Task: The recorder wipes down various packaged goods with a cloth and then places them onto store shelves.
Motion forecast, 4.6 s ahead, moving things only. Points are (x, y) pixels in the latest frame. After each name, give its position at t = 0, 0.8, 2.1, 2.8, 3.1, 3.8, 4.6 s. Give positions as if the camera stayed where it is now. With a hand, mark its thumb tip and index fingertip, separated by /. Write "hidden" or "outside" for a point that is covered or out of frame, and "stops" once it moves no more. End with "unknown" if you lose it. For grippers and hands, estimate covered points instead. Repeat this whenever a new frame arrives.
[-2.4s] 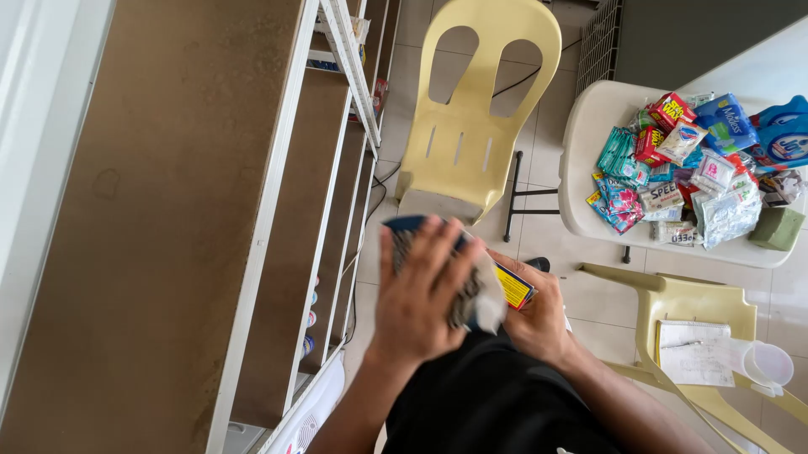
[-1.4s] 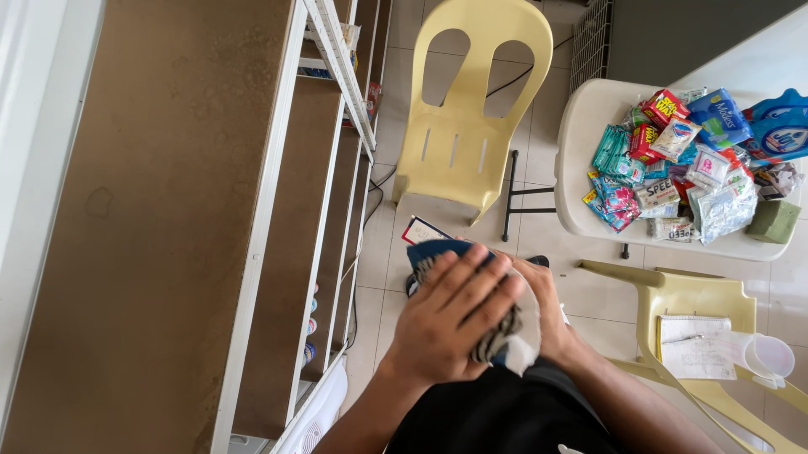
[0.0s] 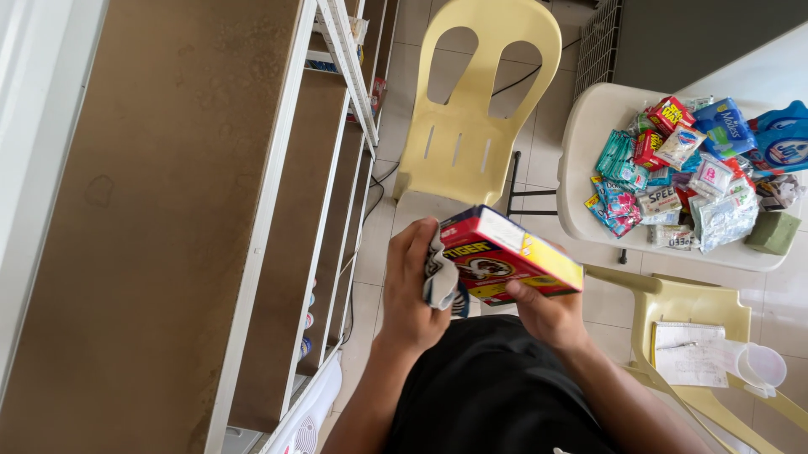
blue and white striped cloth: (441, 275) (337, 268) (451, 287) (448, 281) (482, 312) (459, 263) (492, 304)
red Lion-Tiger mosquito coil box: (505, 259) (495, 294) (502, 299) (505, 295) (473, 268) (490, 236) (495, 246)
left hand: (448, 277)/(435, 223) (361, 265)/(348, 219) (482, 326)/(469, 258) (476, 328)/(484, 254) (490, 359)/(512, 279) (515, 306)/(487, 226) (523, 319)/(545, 286)
right hand: (505, 287)/(521, 247) (489, 312)/(483, 273) (490, 307)/(477, 264) (487, 304)/(480, 262) (485, 307)/(480, 263) (507, 267)/(487, 259) (550, 223)/(509, 195)

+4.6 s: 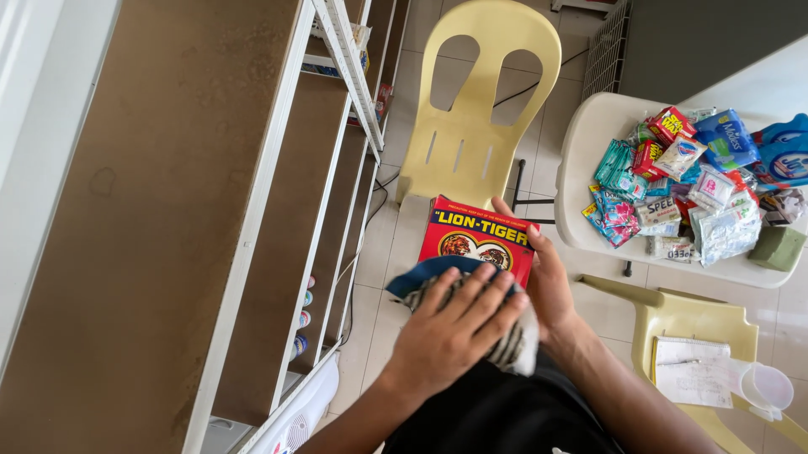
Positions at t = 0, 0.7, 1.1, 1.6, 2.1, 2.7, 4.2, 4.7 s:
blue and white striped cloth: (470, 309) (508, 242) (544, 248) (542, 236) (568, 235) (580, 253) (509, 270) (451, 312)
red Lion-Tiger mosquito coil box: (477, 252) (535, 250) (544, 219) (590, 232) (576, 219) (570, 235) (552, 255) (458, 244)
left hand: (500, 325)/(521, 292) (513, 248)/(495, 194) (583, 287)/(573, 203) (598, 252)/(557, 182) (620, 271)/(603, 187) (637, 285)/(613, 208) (558, 284)/(523, 224) (478, 311)/(476, 274)
right hand: (530, 231)/(494, 203) (569, 254)/(534, 227) (576, 246)/(552, 228) (605, 232)/(558, 192) (631, 192)/(559, 181) (629, 190)/(557, 195) (574, 227)/(534, 198) (494, 183)/(448, 195)

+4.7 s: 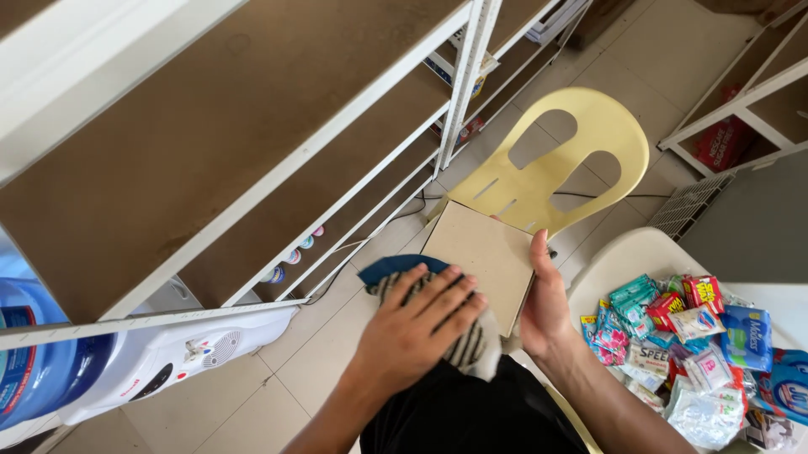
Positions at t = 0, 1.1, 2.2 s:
blue and white striped cloth: (439, 313) (252, 251) (258, 258)
red Lion-Tiger mosquito coil box: (477, 267) (328, 245) (318, 256)
left hand: (462, 327)/(481, 295) (278, 253)/(288, 203) (283, 268)/(295, 216)
right hand: (543, 235)/(495, 224) (353, 207)/(343, 184) (329, 222)/(310, 201)

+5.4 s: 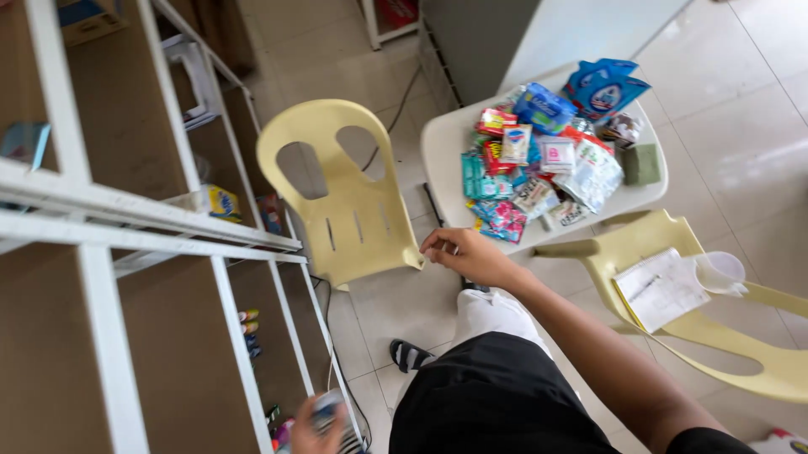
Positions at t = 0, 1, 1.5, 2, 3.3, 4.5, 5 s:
blue and white striped cloth: (328, 412) hidden hidden (411, 371) (349, 379) (395, 295) (427, 310)
small red wax box: (493, 84) (493, 84) (483, 88) (489, 87) (343, 325) hidden (387, 265)
right hand: (432, 255)/(425, 255) (498, 98)/(494, 67) (492, 105)/(486, 73) (490, 88)/(482, 77) (348, 326)/(333, 328) (387, 251)/(375, 267) (387, 245)/(374, 266)

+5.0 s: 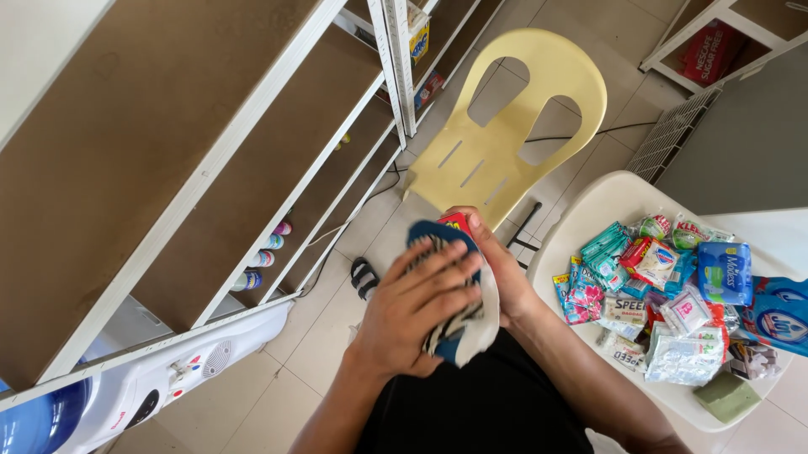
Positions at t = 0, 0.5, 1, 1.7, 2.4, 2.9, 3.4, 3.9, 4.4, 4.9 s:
blue and white striped cloth: (454, 293) (437, 287) (440, 296) (438, 312) (432, 309) (427, 291) (453, 292) (436, 276) (450, 279) (454, 286)
small red wax box: (457, 230) (464, 257) (458, 253) (454, 258) (445, 256) (448, 256) (457, 242) (462, 238) (468, 239) (470, 240)
left hand: (449, 371)/(480, 287) (442, 364)/(466, 272) (454, 357)/(475, 287) (448, 381)/(473, 296) (451, 351)/(464, 294) (446, 329)/(461, 273) (463, 328)/(469, 261) (474, 317)/(467, 247) (477, 317)/(459, 244) (476, 322)/(470, 251)
right hand: (477, 217)/(447, 219) (469, 223)/(439, 224) (468, 225)/(441, 224) (467, 226)/(442, 226) (456, 232)/(431, 235) (454, 235)/(426, 240) (475, 224)/(433, 206) (483, 225)/(445, 219) (493, 240)/(460, 223) (501, 242)/(465, 231)

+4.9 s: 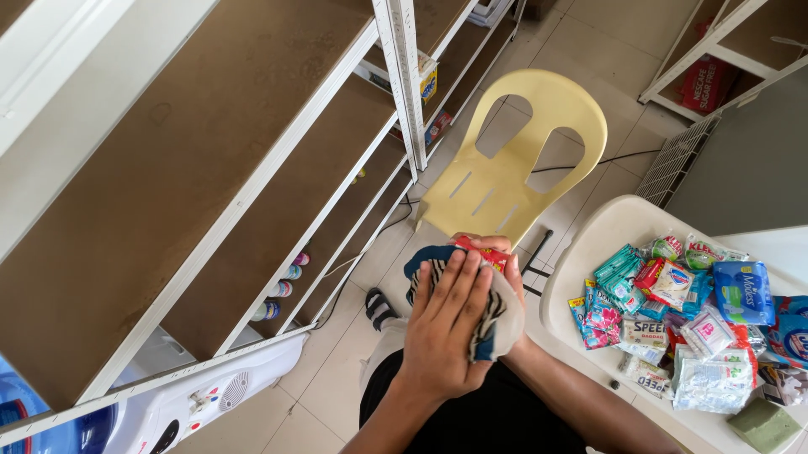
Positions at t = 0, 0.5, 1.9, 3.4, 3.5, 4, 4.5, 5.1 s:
blue and white striped cloth: (470, 300) (466, 304) (443, 301) (434, 296) (443, 308) (406, 294) (425, 304) (432, 301)
small red wax box: (482, 257) (473, 255) (465, 262) (465, 268) (461, 267) (441, 275) (441, 261) (429, 249)
left hand: (493, 334)/(483, 266) (498, 343)/(491, 272) (465, 350)/(477, 287) (452, 335)/(461, 281) (460, 350)/(470, 291) (422, 331)/(434, 268) (439, 337)/(436, 276) (452, 328)/(445, 270)
right hand: (511, 258)/(476, 249) (492, 256)/(460, 251) (483, 244)/(459, 248) (480, 253)/(444, 238) (479, 251)/(443, 236) (462, 255)/(454, 251) (455, 249)/(431, 245) (451, 257)/(438, 258)

